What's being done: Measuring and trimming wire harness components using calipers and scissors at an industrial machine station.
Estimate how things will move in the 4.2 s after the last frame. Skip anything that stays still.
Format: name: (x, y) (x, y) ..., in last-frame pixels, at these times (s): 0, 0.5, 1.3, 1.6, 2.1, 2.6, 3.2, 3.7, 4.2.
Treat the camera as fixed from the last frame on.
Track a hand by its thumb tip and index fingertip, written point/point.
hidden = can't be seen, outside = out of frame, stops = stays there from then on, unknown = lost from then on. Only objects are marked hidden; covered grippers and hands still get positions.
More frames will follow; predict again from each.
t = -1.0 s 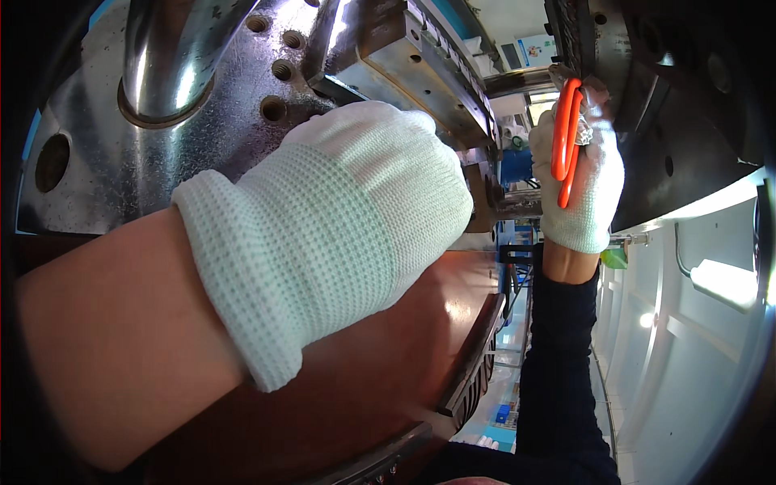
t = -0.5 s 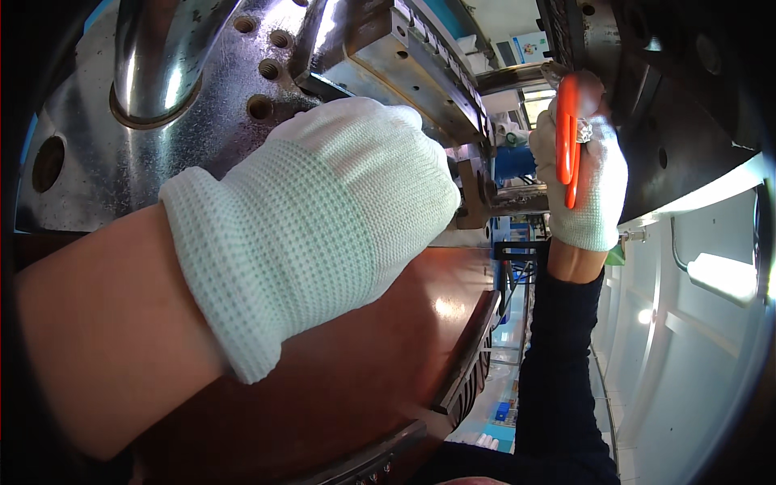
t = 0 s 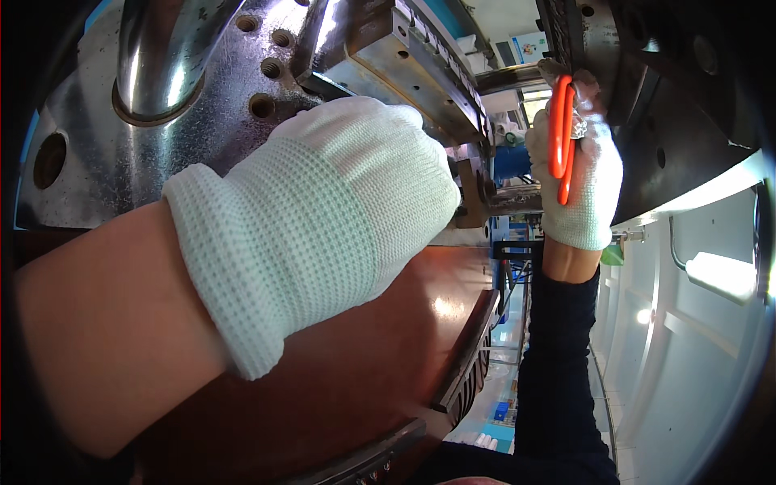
orange-handled scissors: (561, 125) (556, 122) (545, 120) (532, 120) (539, 115) (541, 117) (543, 121) (561, 120) (553, 116)
left hand: (393, 211)/(387, 211) (393, 212)/(385, 212) (404, 206)/(397, 204) (404, 203)/(397, 197) (392, 211)/(379, 208) (395, 211)/(385, 208) (387, 210)/(381, 207) (410, 215)/(398, 216) (412, 212)/(400, 216)
right hand: (558, 106)/(553, 96) (587, 115)/(558, 95) (573, 106)/(549, 80) (572, 114)/(547, 79) (573, 95)/(550, 73) (571, 98)/(551, 75) (565, 99)/(546, 80) (580, 100)/(554, 95) (578, 96)/(553, 82)

